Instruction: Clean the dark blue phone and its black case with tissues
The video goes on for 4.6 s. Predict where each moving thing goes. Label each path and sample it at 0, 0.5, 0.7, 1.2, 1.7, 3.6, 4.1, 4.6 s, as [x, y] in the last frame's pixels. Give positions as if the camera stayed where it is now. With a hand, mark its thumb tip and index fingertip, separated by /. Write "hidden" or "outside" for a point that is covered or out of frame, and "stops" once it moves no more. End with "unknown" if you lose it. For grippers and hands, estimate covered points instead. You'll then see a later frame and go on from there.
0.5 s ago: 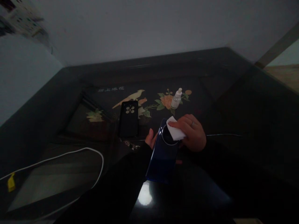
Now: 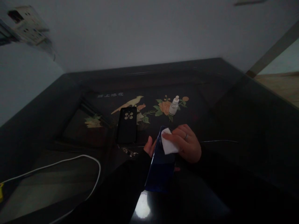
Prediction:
dark blue phone: hidden [156, 154] [155, 158] [157, 157] [158, 160] [145, 156] [146, 156] [147, 155]
folded white tissue: [169, 142] [174, 149] [191, 129] [190, 131] [192, 132] [133, 179] [137, 158] [131, 200]
right hand: [170, 139]/[164, 136] [175, 144]/[168, 141] [188, 133]/[182, 126] [186, 131]/[184, 129] [187, 133]/[185, 130] [132, 178]/[125, 172] [137, 158]/[129, 153] [131, 184]/[126, 183]

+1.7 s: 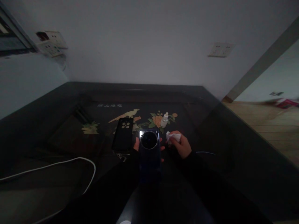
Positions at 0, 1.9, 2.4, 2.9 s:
dark blue phone: [149, 155] [140, 154] stops
folded white tissue: [173, 138] [133, 164] [136, 151] [130, 178]
left hand: [138, 136]/[156, 136] [131, 134]/[138, 131] unknown
right hand: [170, 138]/[169, 136] [133, 163]/[127, 160] [136, 151]/[130, 148] [130, 169]/[127, 168]

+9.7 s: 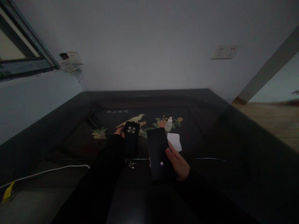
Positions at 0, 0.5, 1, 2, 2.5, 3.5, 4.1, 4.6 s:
dark blue phone: [162, 148] [164, 148] [159, 153] [155, 155] [150, 153] [147, 149] [146, 150] [151, 158]
black phone case with charm strap: [130, 138] [150, 149] [155, 155] [157, 156] [152, 154] [149, 150] [149, 151] [154, 159]
left hand: [125, 133]/[124, 128] [146, 144]/[142, 135] [150, 148]/[143, 137] [154, 158]/[145, 139] [150, 152]/[142, 137] [146, 147]/[141, 134] [146, 149]/[141, 134] [150, 157]/[149, 137]

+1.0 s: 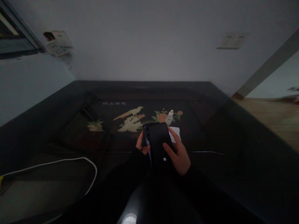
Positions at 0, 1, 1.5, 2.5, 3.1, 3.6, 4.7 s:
dark blue phone: [162, 149] [157, 151] [151, 148] [148, 145] [147, 146] [153, 155] [150, 143]
black phone case with charm strap: [155, 150] [158, 151] [153, 148] [149, 145] [149, 146] [154, 154] [151, 144]
left hand: [152, 144]/[143, 131] [156, 155]/[145, 133] [152, 148]/[142, 131] [148, 143]/[141, 128] [147, 144]/[141, 128] [153, 154]/[150, 132] [147, 143]/[142, 127]
right hand: [164, 143]/[168, 128] [163, 143]/[165, 129] [161, 143]/[159, 129] [155, 159]/[152, 159] [158, 148]/[156, 151] [160, 131]/[154, 131] [151, 157]/[156, 132]

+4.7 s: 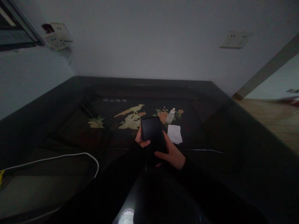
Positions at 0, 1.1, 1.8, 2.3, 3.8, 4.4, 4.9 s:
dark blue phone: [154, 141] [155, 131] stops
black phone case with charm strap: [154, 141] [155, 132] stops
left hand: [152, 140]/[145, 124] [159, 127]/[154, 117] [157, 126]/[152, 115] [153, 127]/[150, 117] [154, 139]/[154, 125] [124, 113]/[122, 120] [128, 116]/[128, 121]
right hand: [156, 154]/[160, 129] [160, 137]/[162, 125] [162, 129]/[166, 122] [183, 126]/[180, 120] [176, 119]/[176, 114] [198, 117]/[195, 122] [197, 118]/[194, 123]

